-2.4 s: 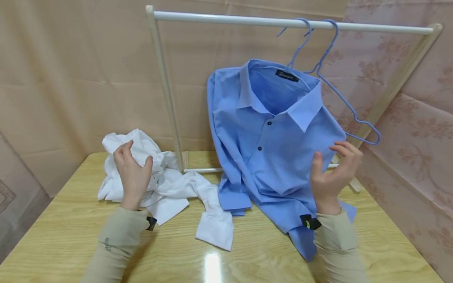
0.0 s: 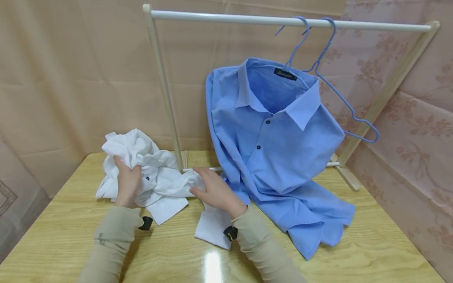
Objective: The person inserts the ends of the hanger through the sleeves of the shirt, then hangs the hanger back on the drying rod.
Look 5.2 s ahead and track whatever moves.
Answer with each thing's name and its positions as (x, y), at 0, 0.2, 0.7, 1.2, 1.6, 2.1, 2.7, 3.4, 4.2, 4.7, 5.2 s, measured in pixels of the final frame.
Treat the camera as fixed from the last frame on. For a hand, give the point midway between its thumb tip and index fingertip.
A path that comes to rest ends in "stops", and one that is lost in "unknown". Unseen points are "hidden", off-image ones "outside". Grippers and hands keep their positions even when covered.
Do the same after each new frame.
white button-up shirt: (149, 175) (150, 174) (150, 173) (151, 178) (153, 180) (158, 190) (164, 194) (169, 197) (202, 189) (206, 189) (207, 186)
left hand: (126, 160) (129, 158) (134, 156) (147, 155) (154, 158) (166, 162) (179, 165) (185, 168) (201, 178) (196, 188) (190, 191)
right hand: (193, 178) (187, 184) (185, 194) (187, 189) (190, 189) (189, 178) (187, 179) (188, 181) (241, 148) (262, 142) (269, 141)

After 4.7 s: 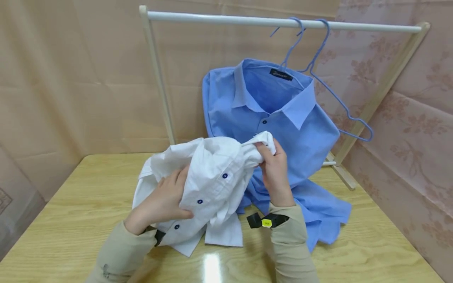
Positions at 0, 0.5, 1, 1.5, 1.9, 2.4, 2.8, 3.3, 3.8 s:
white button-up shirt: (204, 189) (205, 186) (205, 185) (203, 190) (202, 192) (203, 194) (204, 203) (205, 206) (203, 208)
left hand: (193, 188) (188, 191) (188, 188) (196, 185) (213, 213) (214, 219) (199, 184) (202, 177) (188, 182)
right hand: (259, 141) (266, 141) (254, 142) (242, 152) (235, 158) (236, 157) (234, 164) (225, 169) (233, 155)

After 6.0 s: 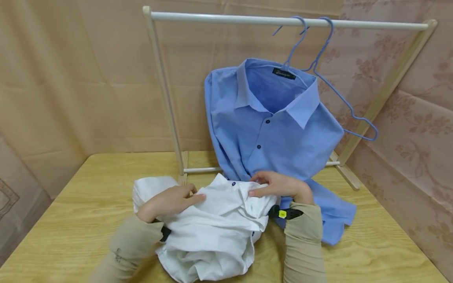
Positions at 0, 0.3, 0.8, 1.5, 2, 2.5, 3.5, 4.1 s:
white button-up shirt: (211, 222) (212, 224) (212, 209) (211, 218) (209, 226) (210, 227) (211, 219) (212, 216)
left hand: (200, 200) (203, 200) (184, 166) (176, 164) (190, 182) (188, 184) (187, 171) (198, 168)
right hand: (250, 190) (254, 193) (263, 153) (256, 172) (249, 195) (253, 194) (254, 165) (254, 157)

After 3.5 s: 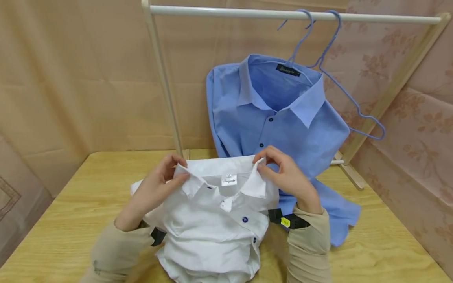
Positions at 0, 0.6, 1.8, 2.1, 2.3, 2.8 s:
left hand: (188, 171) (199, 168) stops
right hand: (257, 165) (257, 157) (316, 118) (339, 86) (336, 71) unknown

